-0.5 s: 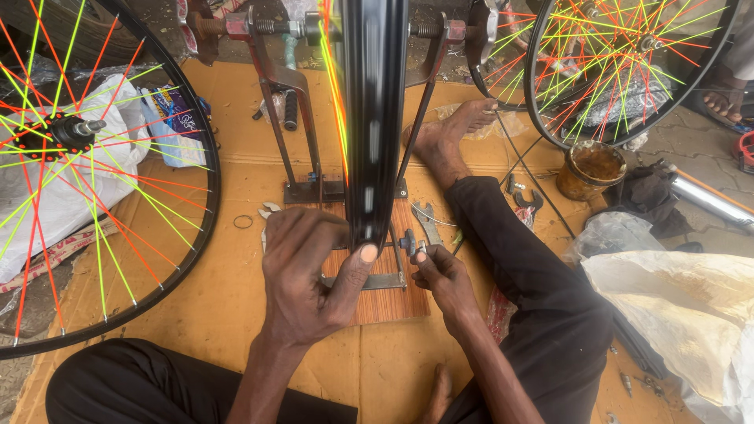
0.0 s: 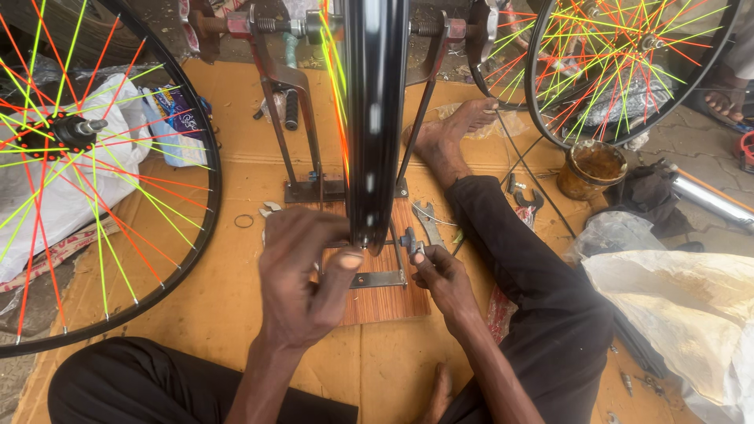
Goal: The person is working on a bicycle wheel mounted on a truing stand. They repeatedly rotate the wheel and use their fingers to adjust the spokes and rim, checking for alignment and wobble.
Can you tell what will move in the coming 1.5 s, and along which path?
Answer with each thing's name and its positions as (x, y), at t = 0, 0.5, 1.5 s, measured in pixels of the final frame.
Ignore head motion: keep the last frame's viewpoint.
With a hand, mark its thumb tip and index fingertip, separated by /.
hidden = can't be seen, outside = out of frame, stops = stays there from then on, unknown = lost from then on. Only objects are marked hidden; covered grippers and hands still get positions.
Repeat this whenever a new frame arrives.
left hand: (363, 251)/(356, 237) (364, 254)/(345, 245) (327, 254)/(355, 236)
right hand: (415, 255)/(413, 266) (413, 258)/(413, 266) (420, 253)/(426, 249)

